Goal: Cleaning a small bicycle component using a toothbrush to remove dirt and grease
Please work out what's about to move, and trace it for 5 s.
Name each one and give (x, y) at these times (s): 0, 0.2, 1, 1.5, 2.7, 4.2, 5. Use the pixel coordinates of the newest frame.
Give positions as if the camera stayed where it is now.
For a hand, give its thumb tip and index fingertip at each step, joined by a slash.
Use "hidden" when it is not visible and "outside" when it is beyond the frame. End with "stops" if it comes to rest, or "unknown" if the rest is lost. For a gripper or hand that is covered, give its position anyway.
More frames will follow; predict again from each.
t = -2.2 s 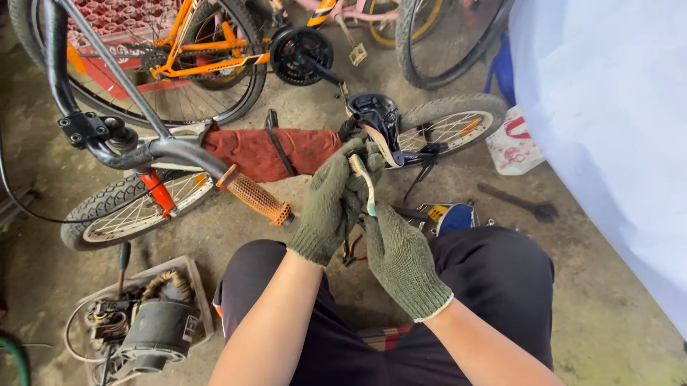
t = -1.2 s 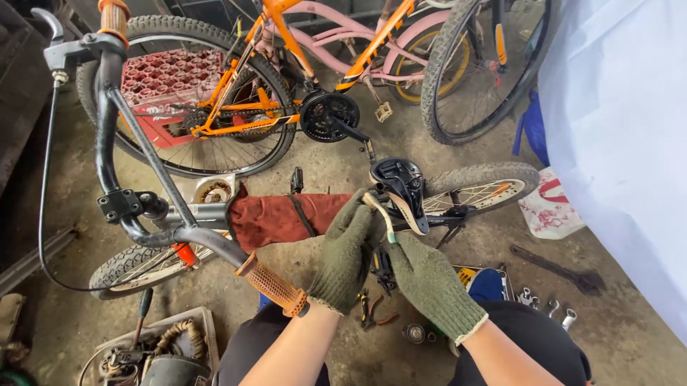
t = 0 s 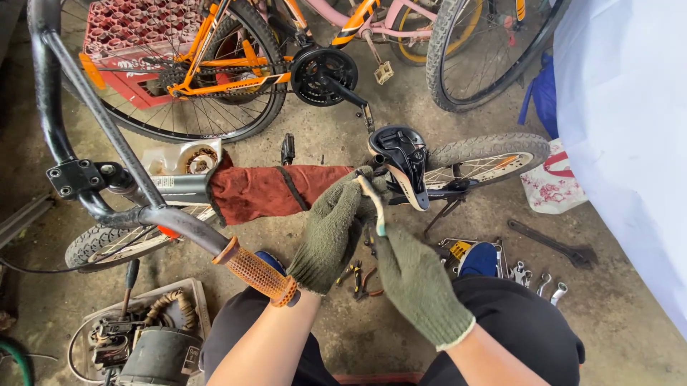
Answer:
white and teal toothbrush: (378, 204) (373, 202) (386, 192) (383, 203) (379, 199) (397, 185) (387, 178)
small black metal clamp: (360, 177) (357, 173) (373, 184) (369, 173) (363, 170) hidden (368, 173)
left hand: (360, 187)/(373, 170) (355, 183)/(368, 168) (363, 190)/(378, 171) (360, 186)/(377, 171) (354, 175)/(371, 165) (389, 184)/(380, 162) (360, 172)/(366, 153)
right hand: (381, 242)/(377, 230) (376, 238)/(373, 234) (385, 234)/(387, 213) (378, 240)/(383, 224) (382, 239)/(383, 228) (386, 203)/(396, 179) (385, 217)/(384, 208)

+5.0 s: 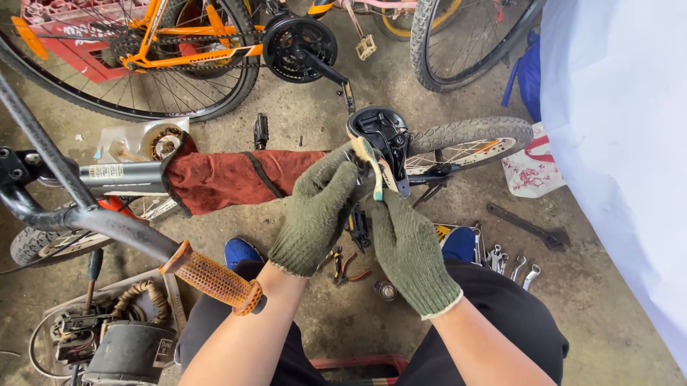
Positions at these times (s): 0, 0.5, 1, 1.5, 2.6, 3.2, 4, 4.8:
white and teal toothbrush: (377, 172) (367, 183) (360, 192) (371, 174) (358, 202) (359, 198) (370, 181) (360, 194)
small black metal clamp: (355, 166) (343, 152) (339, 156) (356, 166) (339, 160) (342, 157) (356, 168) (342, 160)
right hand: (374, 214)/(372, 204) (356, 223)/(365, 213) (360, 229)/(357, 221) (367, 214)/(363, 201) (357, 242)/(353, 239) (354, 233)/(344, 224) (360, 228)/(353, 222) (352, 230)/(354, 222)

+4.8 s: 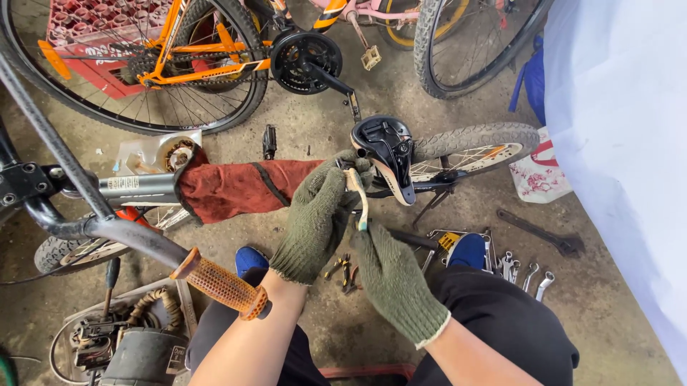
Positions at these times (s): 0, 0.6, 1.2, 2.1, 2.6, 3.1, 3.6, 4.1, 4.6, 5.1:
white and teal toothbrush: (363, 199) (409, 177) (404, 172) (428, 162) (376, 186) (370, 191) (361, 200) (359, 203) (367, 189) (372, 182)
small black metal clamp: (345, 166) (362, 182) (378, 191) (390, 206) (348, 175) (345, 173) (350, 169) (349, 170) stops
left hand: (343, 169)/(350, 154) (356, 174)/(358, 161) (366, 187)/(366, 187) (381, 201)/(391, 180) (329, 174)/(339, 140) (334, 180)/(342, 142) stops
right hand: (355, 235)/(357, 227) (382, 214)/(394, 196) (376, 200)/(394, 182) (412, 202)/(406, 206) (377, 219)/(379, 202) (372, 227)/(367, 214) (369, 236)/(362, 227) (366, 236)/(357, 232) (366, 225)/(365, 214) (373, 219)/(377, 204)

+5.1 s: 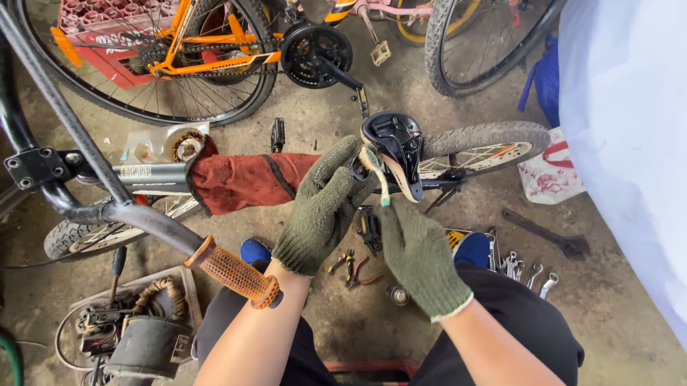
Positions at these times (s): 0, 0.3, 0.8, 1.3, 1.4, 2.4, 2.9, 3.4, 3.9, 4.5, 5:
white and teal toothbrush: (382, 180) (379, 186) (386, 180) (379, 187) (380, 185) (364, 197) (381, 184) (367, 201) (377, 180) (371, 188) (380, 182)
left hand: (346, 172)/(351, 142) (341, 176)/(353, 144) (345, 175)/(365, 150) (341, 176)/(358, 144) stops
right hand: (383, 217)/(386, 202) (378, 221)/(379, 214) (385, 217)/(386, 213) (378, 223)/(378, 226) (376, 220)/(380, 208) (368, 230)/(363, 210) (375, 221)/(378, 224) (366, 237)/(363, 235) (370, 217)/(372, 226) (369, 225)/(366, 223) (377, 220)/(376, 213)

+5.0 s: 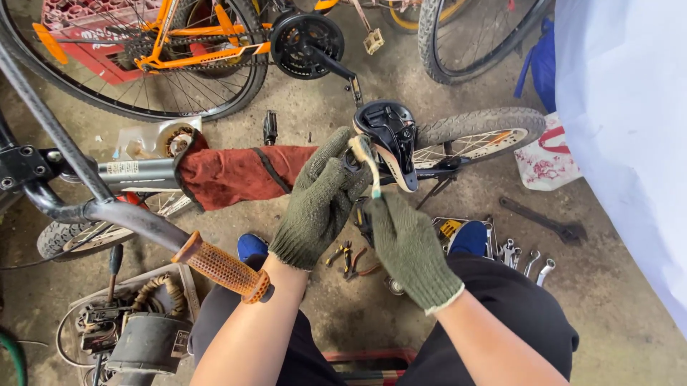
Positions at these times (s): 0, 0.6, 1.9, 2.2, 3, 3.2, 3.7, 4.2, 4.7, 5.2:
white and teal toothbrush: (374, 170) (374, 170) (362, 184) (368, 181) (363, 187) (377, 163) (367, 178) (358, 185) (372, 164) (361, 182)
right hand: (372, 209)/(370, 202) (371, 211)/(372, 202) (363, 216)/(366, 208) (365, 219)/(368, 214) (361, 215)/(361, 218) (376, 204)/(377, 204) (362, 216)/(366, 209) (355, 217)/(351, 226) (373, 201)/(368, 207) (361, 221)/(359, 223)

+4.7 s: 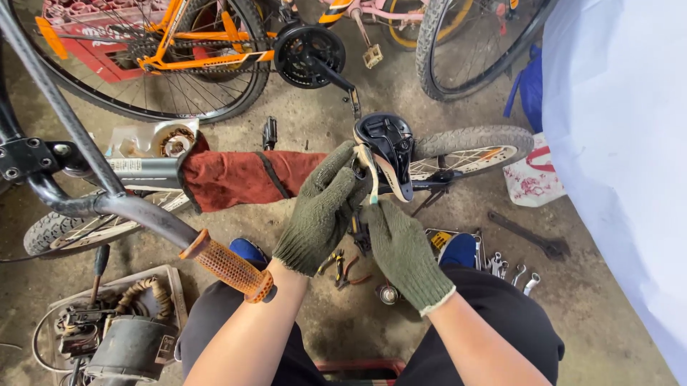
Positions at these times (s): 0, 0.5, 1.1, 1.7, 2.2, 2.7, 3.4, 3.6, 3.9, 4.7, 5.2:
white and teal toothbrush: (374, 176) (362, 193) (367, 187) (365, 189) (363, 190) (372, 189) (377, 186) (372, 193) (367, 203) (371, 204) (384, 190)
left hand: (349, 172)/(350, 145) (343, 172)/(347, 144) (346, 169)/(357, 146) (346, 176)/(356, 147) (337, 172)/(349, 145) (341, 175)/(360, 147) (340, 172)/(354, 148) (344, 172)/(357, 148) (340, 168)/(354, 147) (342, 169)/(357, 157) (355, 175)/(363, 149)
right hand: (374, 211)/(368, 217) (361, 230)/(359, 233) (367, 225)/(364, 228) (358, 223)/(367, 228) (363, 225)/(364, 219) (364, 228)/(362, 227) (361, 227)/(365, 222) (364, 234)/(368, 227) (362, 245)/(364, 239) (383, 247)/(375, 232) (389, 233)/(377, 231)

